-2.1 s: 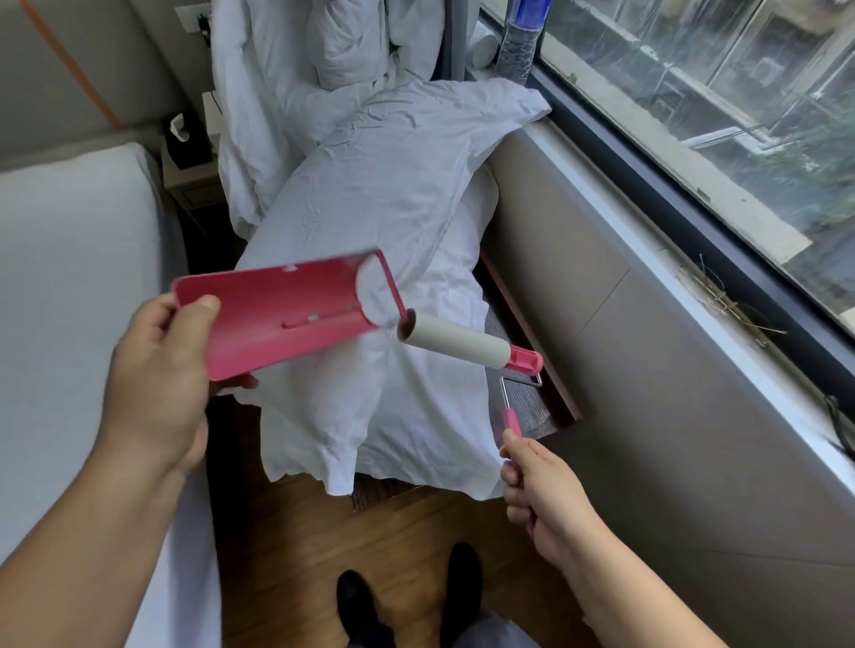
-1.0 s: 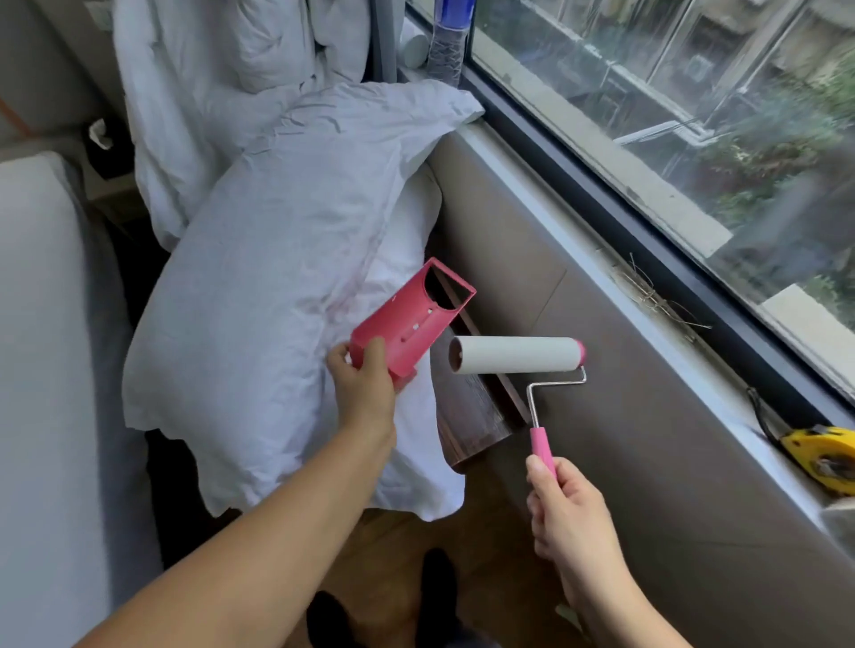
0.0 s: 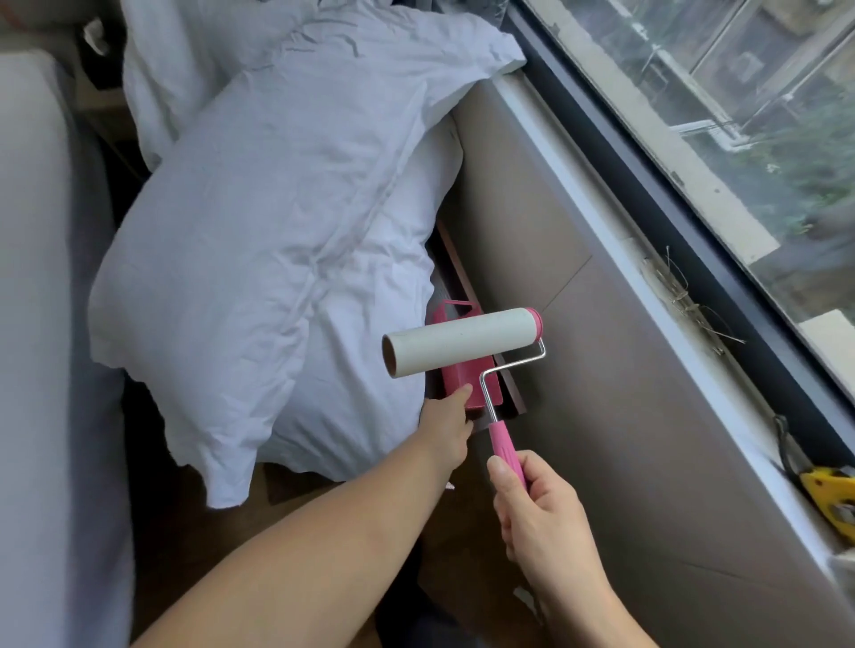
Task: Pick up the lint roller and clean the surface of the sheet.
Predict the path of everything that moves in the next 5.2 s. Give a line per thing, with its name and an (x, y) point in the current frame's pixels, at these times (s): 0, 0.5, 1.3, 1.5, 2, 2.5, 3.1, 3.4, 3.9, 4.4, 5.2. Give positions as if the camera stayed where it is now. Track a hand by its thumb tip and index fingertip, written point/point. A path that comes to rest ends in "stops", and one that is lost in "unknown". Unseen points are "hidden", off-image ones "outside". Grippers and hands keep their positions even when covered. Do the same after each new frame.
lint roller with pink handle: (465, 342) (315, 322) outside outside outside outside outside outside outside outside outside
pink plastic roller cover: (470, 375) (424, 392) hidden hidden hidden hidden hidden hidden hidden hidden hidden
left hand: (469, 399)/(453, 392) (361, 426)/(373, 423) outside outside outside outside outside outside outside outside outside
right hand: (492, 460)/(486, 483) (382, 476)/(392, 487) outside outside outside outside outside outside outside outside outside

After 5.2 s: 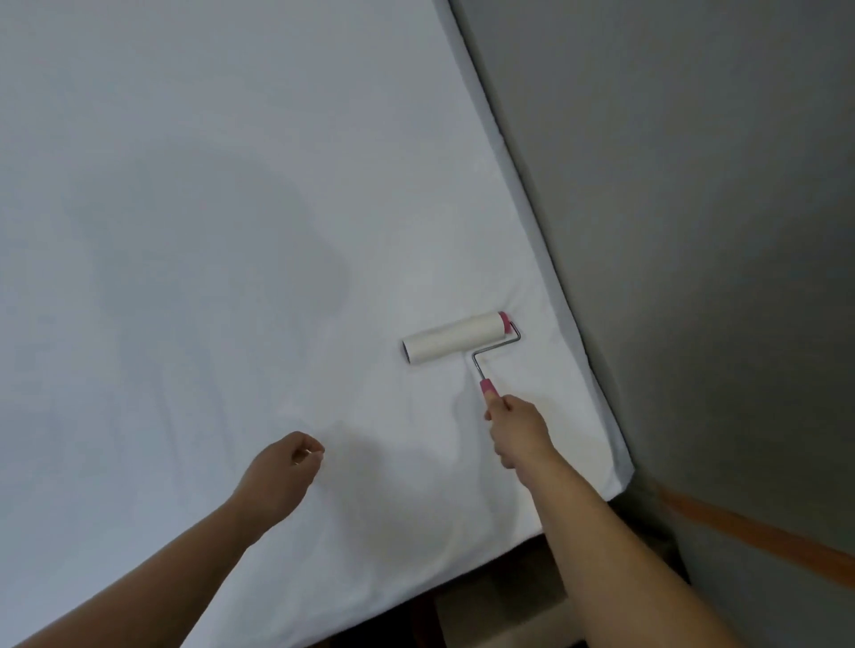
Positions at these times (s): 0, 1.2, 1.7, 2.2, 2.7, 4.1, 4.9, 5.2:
lint roller with pink handle: (458, 338) (425, 241) (487, 397) (420, 523) (291, 334) (330, 446) (117, 313) (54, 235)
left hand: (314, 455)/(323, 457) (318, 420)/(305, 359) (315, 487)/(305, 428) (254, 540)/(245, 478) (195, 496)/(164, 428) (137, 533)/(113, 457) (89, 528)/(36, 460) (93, 523)/(16, 464)
right hand: (488, 384)/(485, 419) (458, 294)/(456, 314) (521, 456)/(520, 494) (469, 596)/(480, 639) (329, 378)/(337, 413) (359, 522)/(362, 562) (159, 361)/(182, 373) (114, 281)/(142, 301)

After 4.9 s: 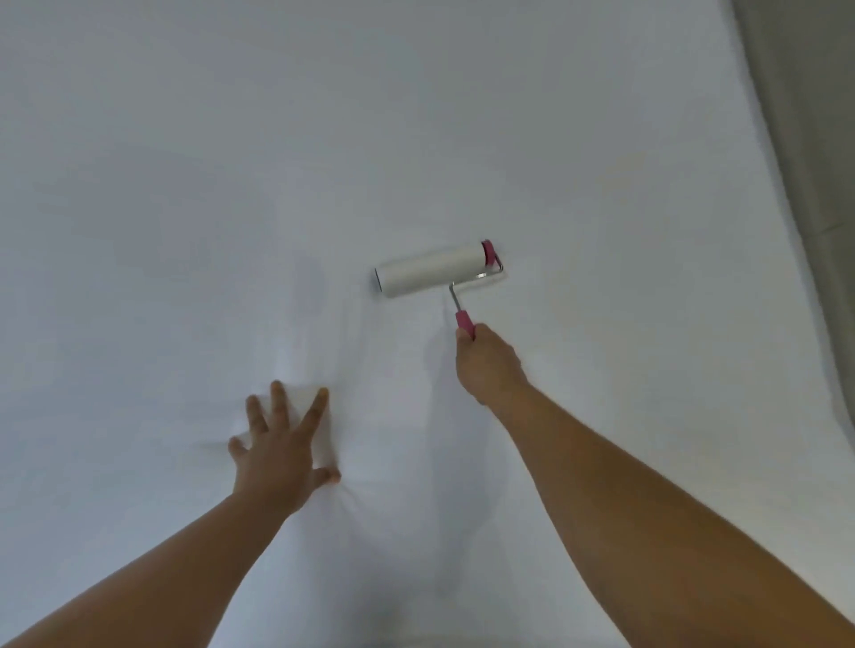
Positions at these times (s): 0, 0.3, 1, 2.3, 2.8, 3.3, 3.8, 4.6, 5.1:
lint roller with pink handle: (437, 270) (404, 187) (434, 346) (344, 247) (331, 263) (309, 403) (245, 475) (241, 175) (242, 348)
left hand: (339, 466)/(320, 384) (341, 462)/(314, 382) (262, 508)/(269, 433) (203, 455)/(171, 365) (207, 409)/(189, 347) (246, 439)/(260, 362) (78, 507)/(74, 406) (96, 495)/(90, 410) (60, 505)/(85, 413)
right hand: (462, 326)/(463, 343) (435, 241)/(440, 266) (454, 431)/(460, 386) (362, 323)/(366, 276) (353, 334)/(358, 297) (286, 511)/(307, 455) (236, 581)/(265, 523) (259, 239)/(271, 205) (241, 441)/(260, 393)

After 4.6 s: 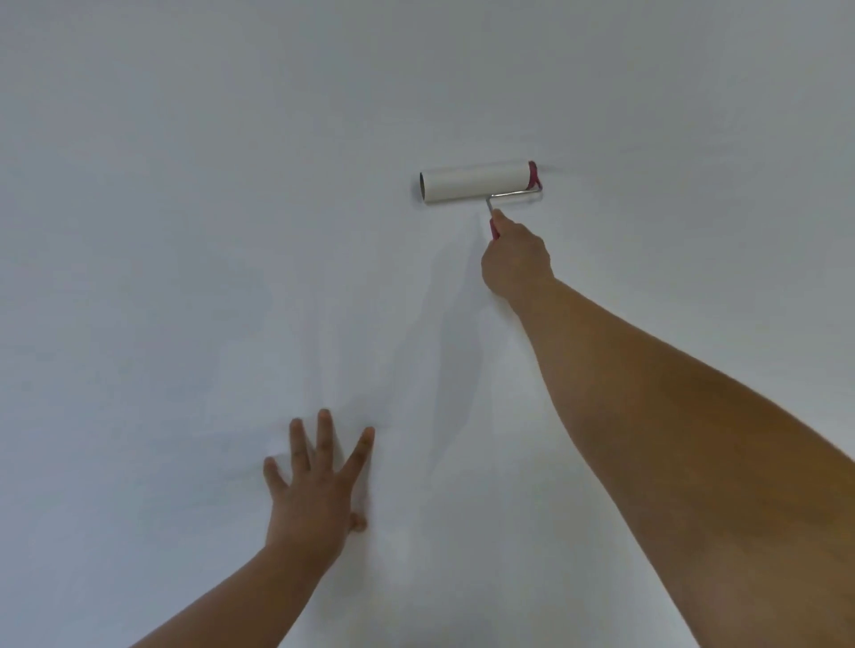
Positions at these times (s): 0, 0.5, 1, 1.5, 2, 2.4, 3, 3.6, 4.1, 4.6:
lint roller with pink handle: (480, 182) (521, 356) (552, 564) (468, 636) (388, 305) (360, 227) (391, 469) outside (204, 388) (189, 238)
left hand: (363, 512)/(361, 428) (351, 523)/(359, 431) (244, 627)/(267, 508) (186, 608)/(209, 507) (204, 543)/(203, 454) (201, 535)/(195, 454) (119, 575)/(149, 486) (33, 619)/(32, 512) (68, 584)/(58, 481) (74, 578)/(62, 482)
right hand: (501, 245)/(499, 210) (540, 449)/(543, 400) outside/(604, 634) outside (414, 387)/(416, 343) (390, 297)/(391, 258) (408, 587)/(419, 530) outside (225, 479)/(237, 426) (220, 297)/(234, 267)

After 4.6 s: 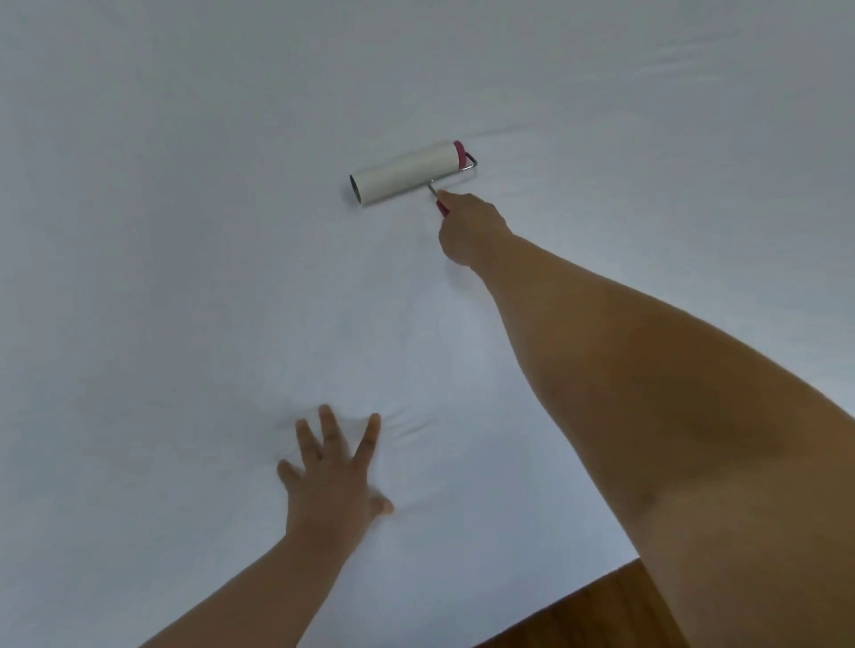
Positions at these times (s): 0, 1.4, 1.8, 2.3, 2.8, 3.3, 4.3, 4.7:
lint roller with pink handle: (410, 172) (370, 525) (295, 348) (278, 338) (325, 568) outside (32, 342) (6, 241)
left hand: (393, 496)/(369, 411) (258, 560)/(244, 469) (261, 555)/(246, 465) (167, 621)/(178, 536) outside outside (30, 611)/(9, 510) (56, 587)/(40, 497)
right hand: (454, 218)/(443, 195) (409, 636)/(417, 563) (333, 427)/(330, 378) (320, 405)/(318, 366) outside/(359, 626) outside (99, 409)/(104, 413) (89, 314)/(91, 315)

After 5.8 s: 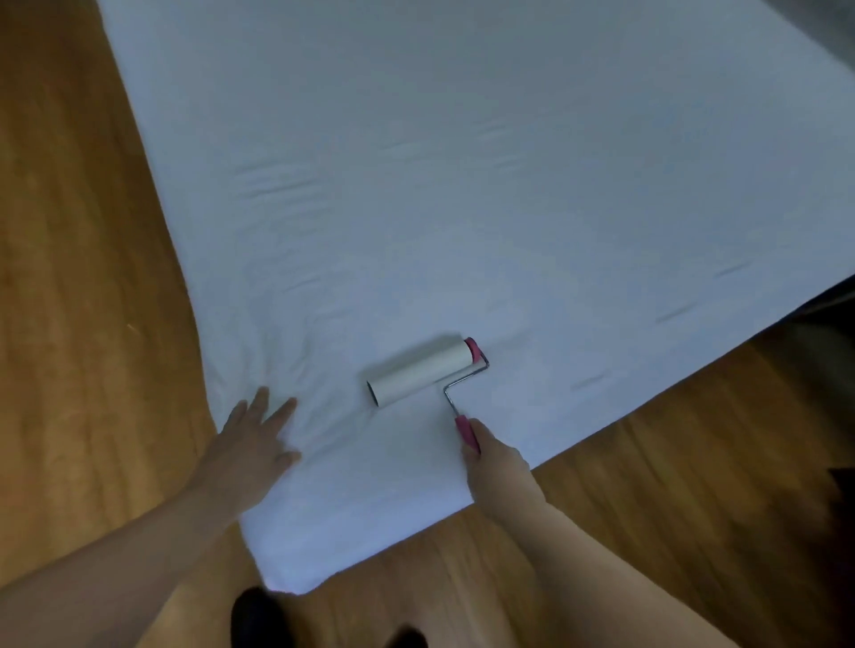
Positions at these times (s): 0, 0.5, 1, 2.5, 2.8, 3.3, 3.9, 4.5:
lint roller with pink handle: (426, 373) (358, 494) (273, 356) (164, 28) (195, 71) (304, 218) (414, 216) (391, 146)
left hand: (298, 443)/(286, 391) (260, 499)/(264, 452) (179, 439)/(188, 395) (141, 112)/(159, 94) (154, 126)/(174, 118) (238, 180)/(250, 176) (288, 226)/(316, 199) (342, 134)/(342, 122)
right hand: (466, 434)/(461, 418) (411, 582)/(411, 537) (302, 421)/(303, 419) (190, 68)/(195, 76) (227, 107)/(234, 112) (334, 251)/(348, 252) (437, 259)/(436, 269) (404, 178)/(408, 189)

